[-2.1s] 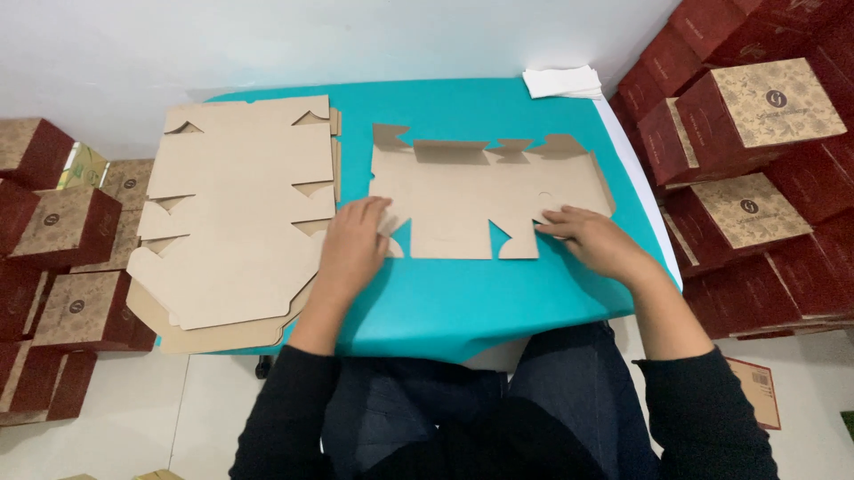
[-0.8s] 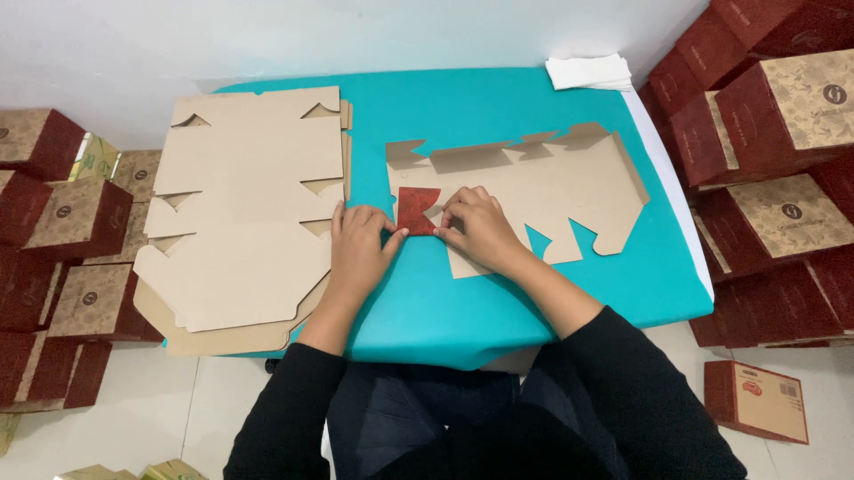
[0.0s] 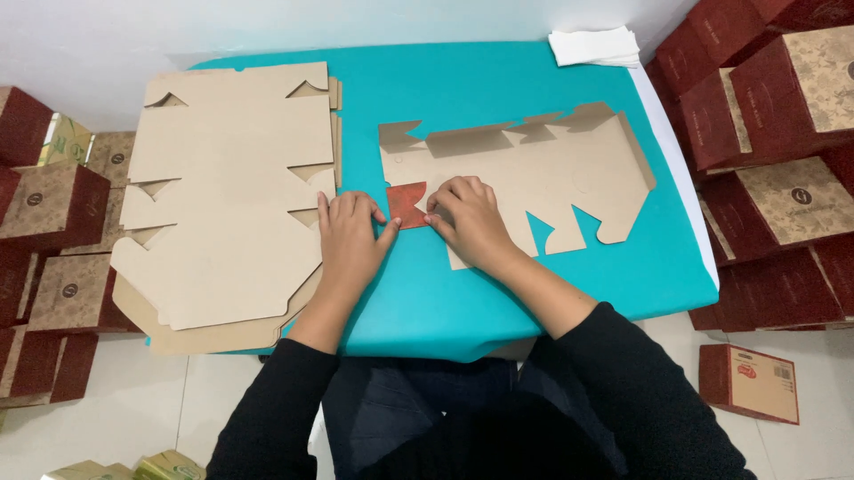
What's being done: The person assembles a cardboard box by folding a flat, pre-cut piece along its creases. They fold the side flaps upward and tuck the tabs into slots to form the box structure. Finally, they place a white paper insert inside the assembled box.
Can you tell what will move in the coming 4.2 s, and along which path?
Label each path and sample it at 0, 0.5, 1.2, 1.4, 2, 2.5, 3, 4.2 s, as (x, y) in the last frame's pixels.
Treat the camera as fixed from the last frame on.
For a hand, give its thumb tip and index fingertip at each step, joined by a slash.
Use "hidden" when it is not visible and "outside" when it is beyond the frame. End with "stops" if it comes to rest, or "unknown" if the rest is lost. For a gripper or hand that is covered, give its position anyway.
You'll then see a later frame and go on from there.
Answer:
left hand: (396, 224)/(377, 224) (398, 223)/(381, 214) (415, 228)/(413, 214) (416, 219)/(408, 213) (421, 234)/(425, 224) (440, 240)/(443, 221) (446, 237)/(442, 220) (506, 221)/(497, 195)
right hand: (431, 219)/(430, 213) (428, 235)/(417, 229) (506, 227)/(496, 203) (499, 271)/(493, 207) (510, 209)/(512, 195) (506, 201)/(525, 166) (467, 235)/(457, 227) (562, 265)/(569, 200)

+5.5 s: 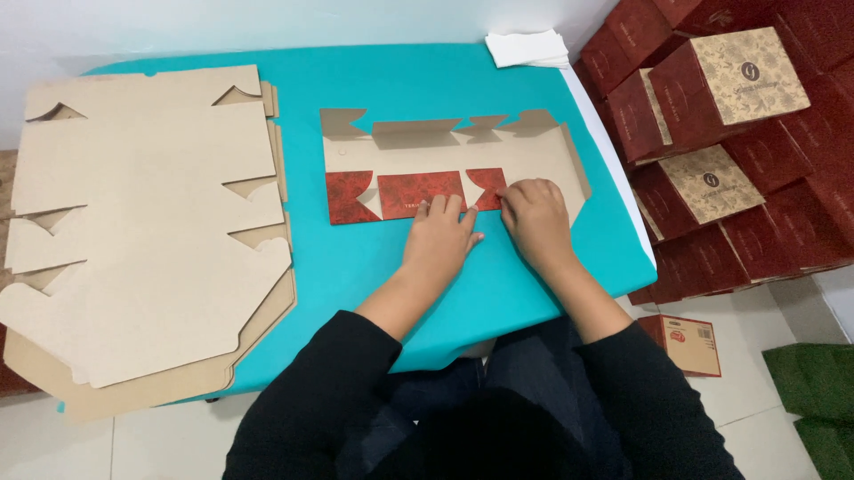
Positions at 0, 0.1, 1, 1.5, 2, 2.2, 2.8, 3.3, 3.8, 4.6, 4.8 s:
left hand: (480, 237)/(472, 213) (480, 237)/(471, 213) (492, 232)/(486, 217) (500, 204)/(496, 204) (501, 200)/(498, 205) (502, 204)/(499, 206) (524, 226)/(515, 201) (523, 227)/(515, 202) (522, 235)/(533, 208) (350, 204)/(340, 192) (377, 202)/(374, 188)
right hand: (505, 201)/(505, 197) (498, 214)/(489, 206) (514, 211)/(514, 210) (586, 212)/(584, 179) (577, 215)/(574, 189) (570, 197)/(571, 186) (562, 193)/(575, 182) (574, 192)/(585, 185) (572, 193)/(580, 192) (431, 194)/(426, 184) (433, 193)/(428, 185)

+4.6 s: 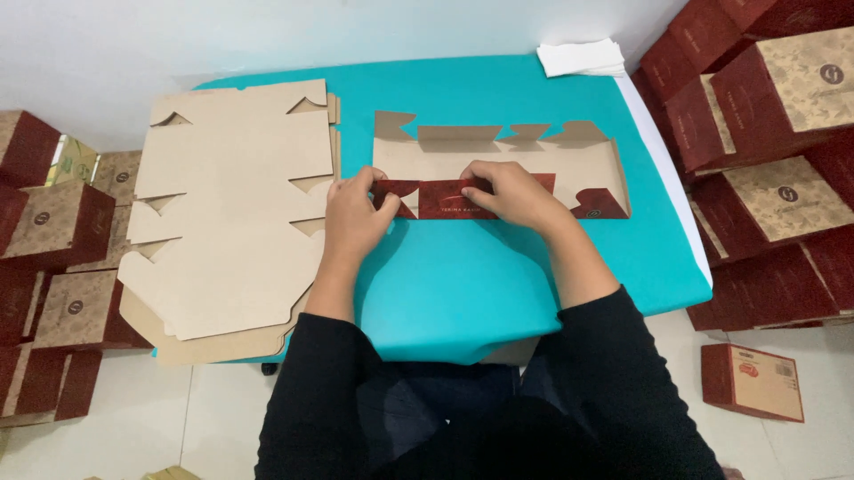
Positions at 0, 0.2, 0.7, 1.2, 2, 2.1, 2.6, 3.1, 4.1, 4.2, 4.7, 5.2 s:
red and tan cardboard box: (496, 167) (498, 169) (508, 172) (509, 173) (504, 166) (506, 165) (503, 167) (503, 162) (490, 152) stops
left hand: (393, 201)/(384, 191) (416, 200)/(414, 187) (400, 194)/(397, 182) (437, 194)/(443, 175) (452, 196)/(448, 191) (455, 199)/(452, 196) (452, 191)/(454, 187) (450, 190)/(453, 184) (454, 197)/(453, 191) stops
right hand: (467, 196)/(464, 186) (469, 195)/(465, 187) (474, 192)/(473, 183) (465, 197)/(462, 195) (469, 191)/(459, 197) (470, 192)/(459, 197) (550, 165)/(539, 136) (554, 186)/(551, 183) (489, 185)/(479, 185) (490, 189)/(479, 186) (488, 193)/(480, 194) (478, 193)/(468, 187)

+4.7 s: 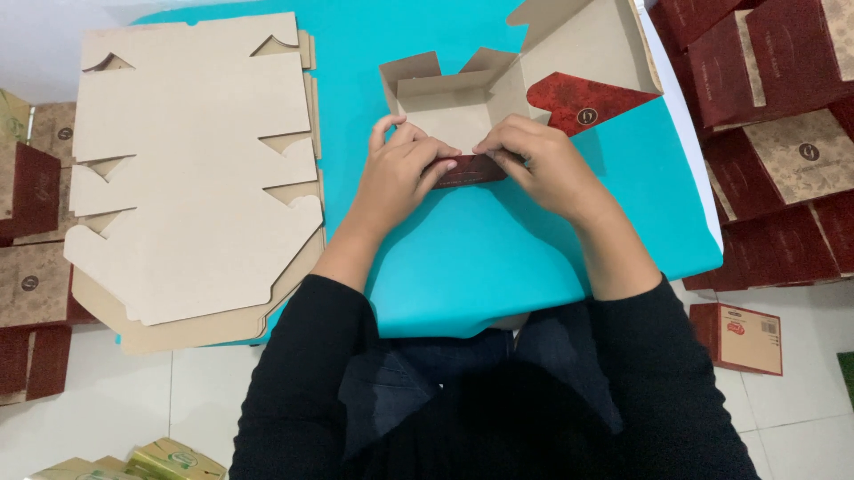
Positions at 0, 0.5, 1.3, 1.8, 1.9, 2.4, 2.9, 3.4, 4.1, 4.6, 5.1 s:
red and tan cardboard box: (496, 104) (492, 98) (476, 97) (477, 98) (479, 97) (471, 102) (487, 94) (472, 98) (460, 87) stops
left hand: (453, 160)/(449, 155) (454, 158)/(450, 155) (452, 158)/(448, 153) (456, 159)/(449, 151) (456, 153)/(448, 141) (390, 116)/(369, 78) (450, 172)/(445, 141) (459, 171)/(464, 127) (438, 148)/(430, 136) (444, 157)/(439, 147) (441, 152)/(429, 147)
right hand: (491, 152)/(483, 154) (480, 152)/(468, 145) (470, 151)/(466, 144) (471, 159)/(464, 152) (473, 159)/(463, 149) (494, 148)/(487, 147) (496, 128)/(500, 117) (481, 168)/(473, 165) (493, 140)/(489, 135) (492, 139)/(489, 133) (478, 151)/(473, 144)

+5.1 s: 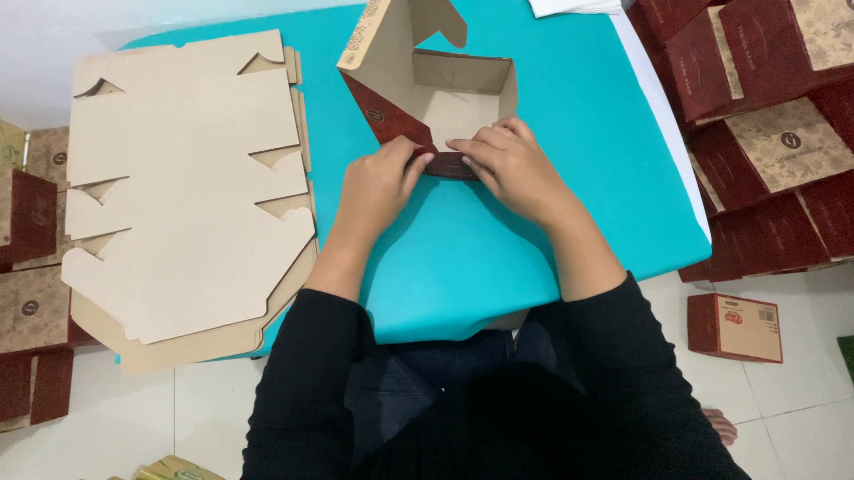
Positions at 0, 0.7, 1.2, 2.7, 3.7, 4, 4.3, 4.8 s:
white paper insert: (575, 5) (575, 5) (575, 5) (575, 5) outside outside (435, 120) (424, 135)
left hand: (428, 159)/(416, 154) (429, 151)/(429, 148) (426, 154)/(435, 160) (448, 189)/(418, 148) (444, 186)/(421, 142) (438, 184)/(413, 138) (433, 186)/(399, 148) (430, 189)/(399, 151)
right hand: (464, 157)/(459, 149) (463, 157)/(457, 152) (461, 159)/(455, 158) (595, 23)/(598, 10) outside outside (496, 127)/(484, 123) (462, 137)/(471, 131)

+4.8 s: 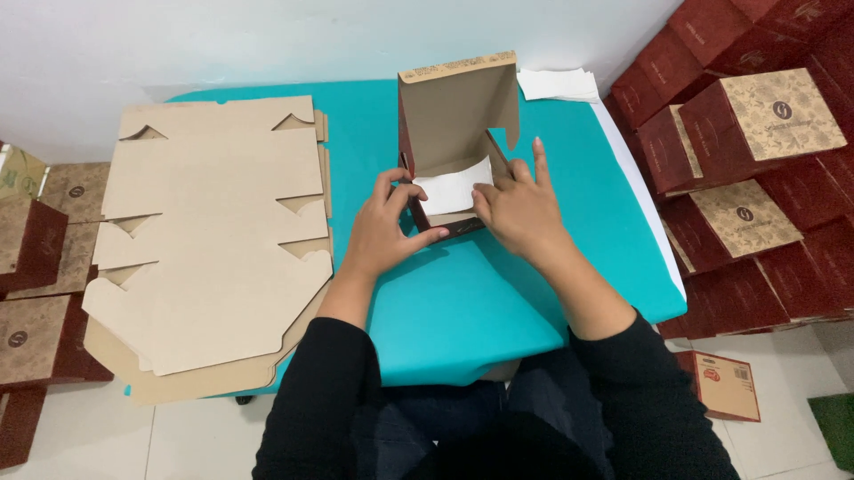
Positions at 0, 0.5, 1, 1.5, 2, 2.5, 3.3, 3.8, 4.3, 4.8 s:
red and tan cardboard box: (458, 152) (458, 157) (462, 170) (463, 181) (461, 179) (462, 180) (453, 169) stops
white paper insert: (451, 188) (469, 189) (469, 189) (469, 189) (469, 189) (469, 189) (469, 189) (469, 189) hidden hidden
left hand: (446, 235)/(421, 201) (413, 196)/(399, 183) (415, 160)/(401, 119) (428, 174)/(404, 129) (427, 170)/(401, 128) (428, 173)/(405, 124) (404, 162)/(397, 127) (402, 192)/(419, 143) (406, 190)/(421, 153) (406, 188)/(420, 157)
right hand: (474, 192)/(481, 188) (517, 123)/(521, 87) (508, 150)/(508, 115) (510, 163)/(508, 130) (510, 163)/(507, 126) (508, 170)/(505, 126) (502, 168)/(500, 129) (507, 182)/(499, 137) (497, 188)/(490, 159) (496, 186)/(487, 172)

